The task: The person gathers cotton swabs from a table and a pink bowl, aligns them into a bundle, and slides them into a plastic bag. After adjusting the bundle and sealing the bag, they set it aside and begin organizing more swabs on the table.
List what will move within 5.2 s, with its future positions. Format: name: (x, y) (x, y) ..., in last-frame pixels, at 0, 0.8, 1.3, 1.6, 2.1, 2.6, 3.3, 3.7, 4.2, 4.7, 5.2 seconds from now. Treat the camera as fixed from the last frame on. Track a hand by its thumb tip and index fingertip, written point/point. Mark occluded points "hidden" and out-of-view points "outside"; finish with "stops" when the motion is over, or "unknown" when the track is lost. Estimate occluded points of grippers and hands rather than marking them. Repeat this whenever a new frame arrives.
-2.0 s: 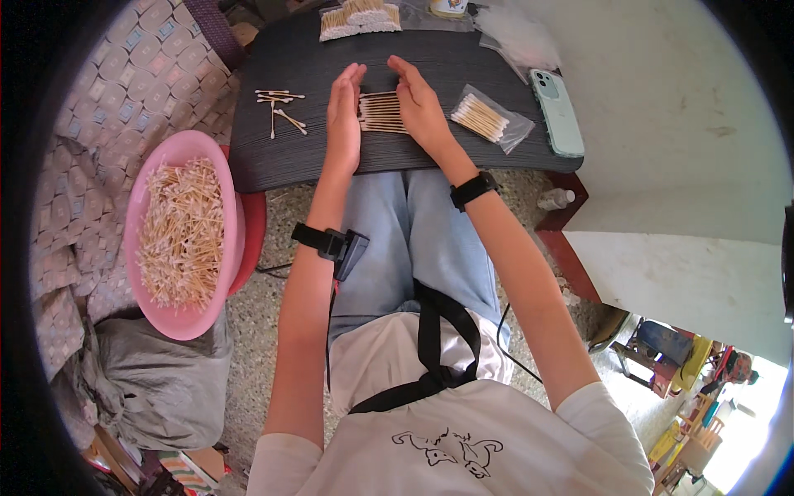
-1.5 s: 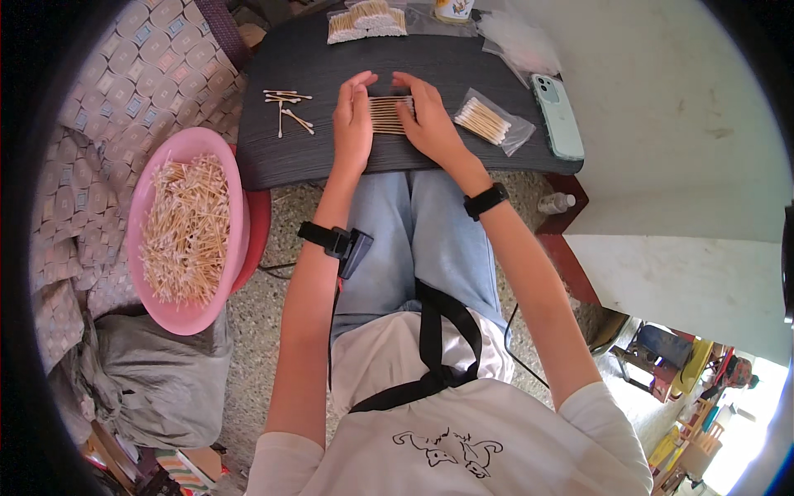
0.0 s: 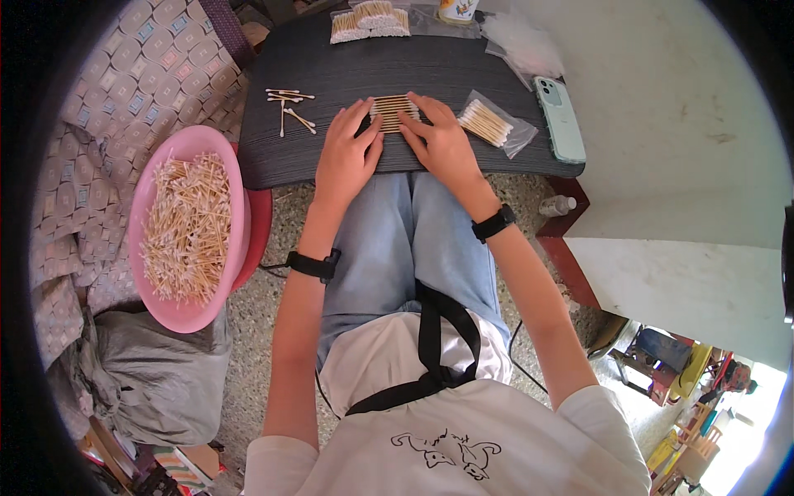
bundle of wooden cotton swabs: (392, 124) (391, 131) (393, 135) (392, 132) (395, 132) (409, 164) (423, 190) (425, 197) (458, 210) (506, 122) (515, 143)
clear zip bag of cotton swabs: (495, 125) (495, 125) (495, 125) (495, 125) (495, 125) (495, 125) (495, 125) (495, 125) (495, 125) (495, 125) (464, 137)
left hand: (379, 133)/(380, 115) (382, 138)/(383, 124) (385, 139)/(383, 129) (381, 139)/(383, 126) (382, 140)/(382, 128) (393, 171)/(408, 152) (407, 195)/(414, 177) (412, 203)/(420, 187) (446, 210)/(452, 203) (446, 215)/(454, 211) (492, 180)/(494, 159)
right hand: (403, 131)/(402, 114) (406, 141)/(402, 126) (410, 140)/(402, 131) (410, 141)/(404, 133) (415, 144)/(408, 130) (423, 163)/(413, 156) (440, 194)/(431, 181) (441, 204)/(432, 189) (477, 225)/(472, 210) (513, 129)/(517, 126) (525, 158)/(525, 153)

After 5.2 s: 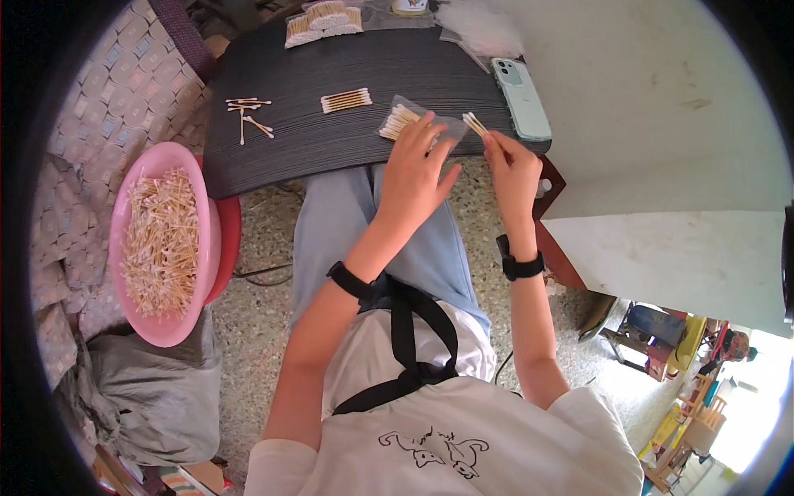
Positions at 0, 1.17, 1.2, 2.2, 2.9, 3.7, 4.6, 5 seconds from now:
bundle of wooden cotton swabs: (476, 125) (460, 144) (459, 144) hidden hidden hidden hidden hidden
left hand: (454, 165)/(453, 144) (448, 141)/(443, 136) (448, 140)/(443, 136) (451, 146)/(451, 136) (453, 144)/(453, 132) (453, 147)/(447, 131) (438, 143)/(432, 131) (335, 112)/(332, 85)
right hand: (487, 140)/(488, 135) (469, 153)/(468, 152) (469, 152)/(467, 151) (459, 128)/(460, 121) (464, 136)/(466, 127) (450, 135)/(452, 125) (455, 119)/(458, 113) (406, 111)/(390, 90)

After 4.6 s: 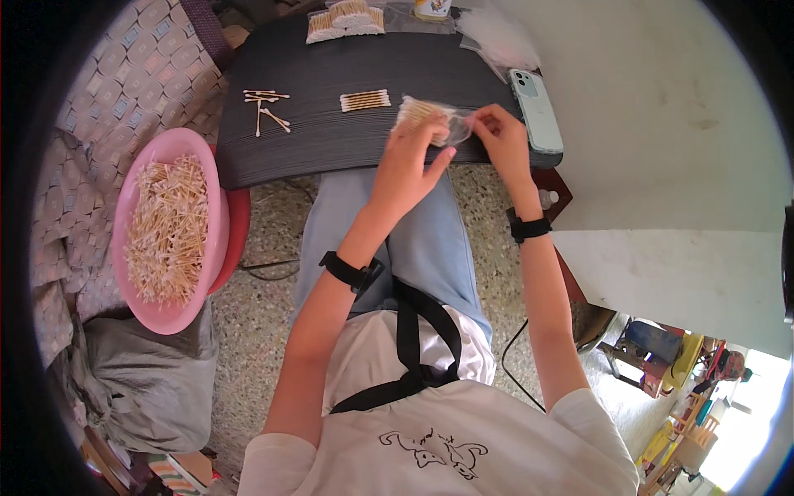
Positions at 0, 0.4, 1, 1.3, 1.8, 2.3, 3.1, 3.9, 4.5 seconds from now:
bundle of wooden cotton swabs: (365, 100) (366, 100) (367, 126) (367, 136) (382, 174) (403, 193) (431, 189) (475, 129) (456, 127)
left hand: (452, 150)/(447, 137) (350, 111)/(350, 85) (355, 129)/(358, 121) (363, 140)/(359, 131) (384, 180)/(371, 177) (394, 184)/(404, 181) (412, 186)/(421, 184) (461, 148)/(453, 125) (446, 136)/(441, 130)
right hand: (469, 127)/(472, 121) (422, 115)/(407, 93) (382, 127)/(379, 125) (382, 143)/(378, 138) (393, 177)/(389, 172) (413, 194)/(410, 194) (437, 196)/(429, 187) (489, 137)/(486, 135) (466, 133)/(463, 132)

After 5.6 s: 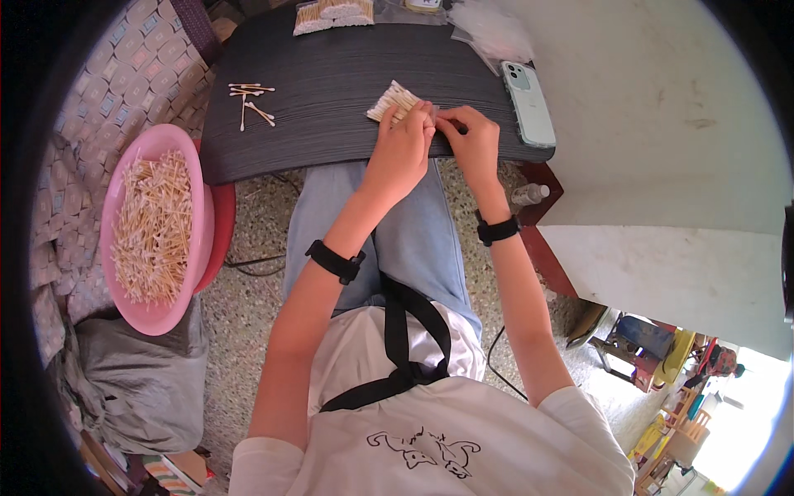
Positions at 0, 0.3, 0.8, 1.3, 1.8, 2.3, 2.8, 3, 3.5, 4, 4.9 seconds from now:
clear zip bag of cotton swabs: (401, 105) (401, 107) (399, 106) (402, 106) (410, 111) (434, 133) (389, 104) (388, 104) (391, 101) (389, 111) (390, 147)
left hand: (431, 128)/(427, 123) (418, 127)/(411, 126) (414, 130)/(404, 128) (426, 126)/(432, 109) (425, 117)/(423, 102) (426, 128)/(422, 110) (386, 94)/(385, 90) (382, 95)/(388, 94) (387, 85)/(392, 85) (377, 79)/(388, 93) (405, 105)/(396, 123)
right hand: (437, 121)/(441, 112) (433, 123)/(437, 104) (428, 121)/(433, 114) (441, 122)/(443, 123) (443, 117)/(447, 120) (463, 82)/(451, 89) (404, 105)/(405, 90) (401, 100)/(401, 95) (396, 89)/(397, 92) (405, 87)/(405, 93) (411, 135)/(414, 129)

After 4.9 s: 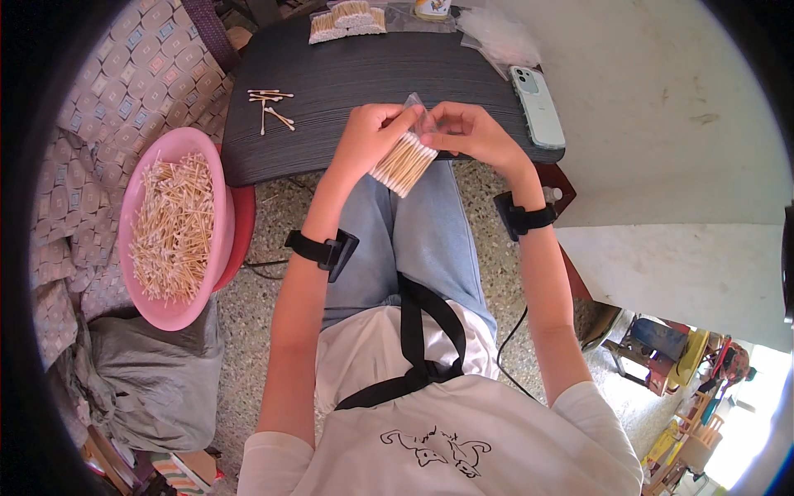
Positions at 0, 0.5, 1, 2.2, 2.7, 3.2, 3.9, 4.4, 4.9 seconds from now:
clear zip bag of cotton swabs: (407, 151) (437, 126) (462, 113) stops
small bunch of cotton swabs: (270, 108) (270, 108) (271, 102) (342, 115) (361, 115) stops
left hand: (420, 111)/(411, 129) (407, 100)/(411, 106) (281, 121)/(270, 101) (334, 119)/(329, 97) (351, 119)/(361, 102) (332, 91)/(338, 76) (355, 161)/(353, 123) (361, 154)/(356, 120) (358, 136)/(351, 105)
right hand: (426, 140)/(428, 134) (471, 102)/(474, 104) (381, 122)/(378, 98) (365, 123)/(359, 104) (380, 115)/(370, 107) (372, 106)/(365, 90) (371, 158)/(368, 122) (369, 158)/(375, 124) (366, 132)/(369, 101)

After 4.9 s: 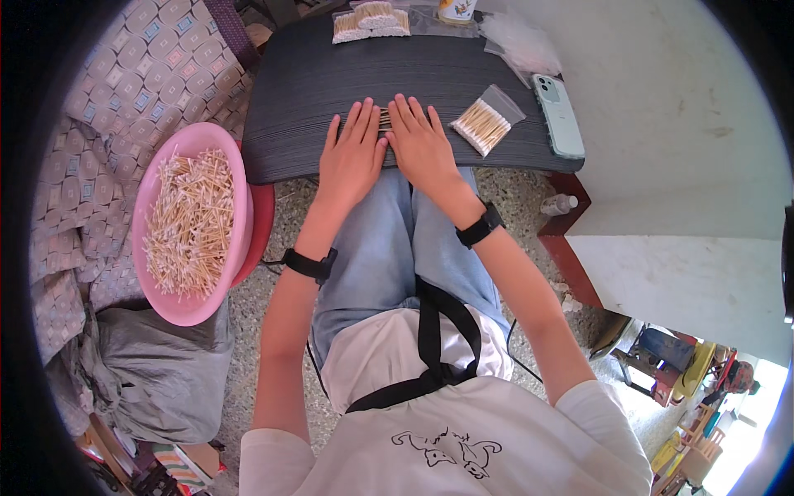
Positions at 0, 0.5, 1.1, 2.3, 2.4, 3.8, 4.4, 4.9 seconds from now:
left hand: (381, 138)/(374, 106) (385, 140)/(378, 109) (387, 113)/(378, 92) (369, 93)/(369, 91) (368, 93)/(370, 90) (365, 109)/(354, 82) (375, 130)/(378, 104) (375, 132)/(370, 125)
right hand: (389, 134)/(393, 103) (396, 137)/(400, 108) (389, 126)/(399, 98) (388, 128)/(395, 98) (388, 128)/(395, 99) (402, 111)/(400, 74) (395, 130)/(389, 110) (395, 131)/(392, 126)

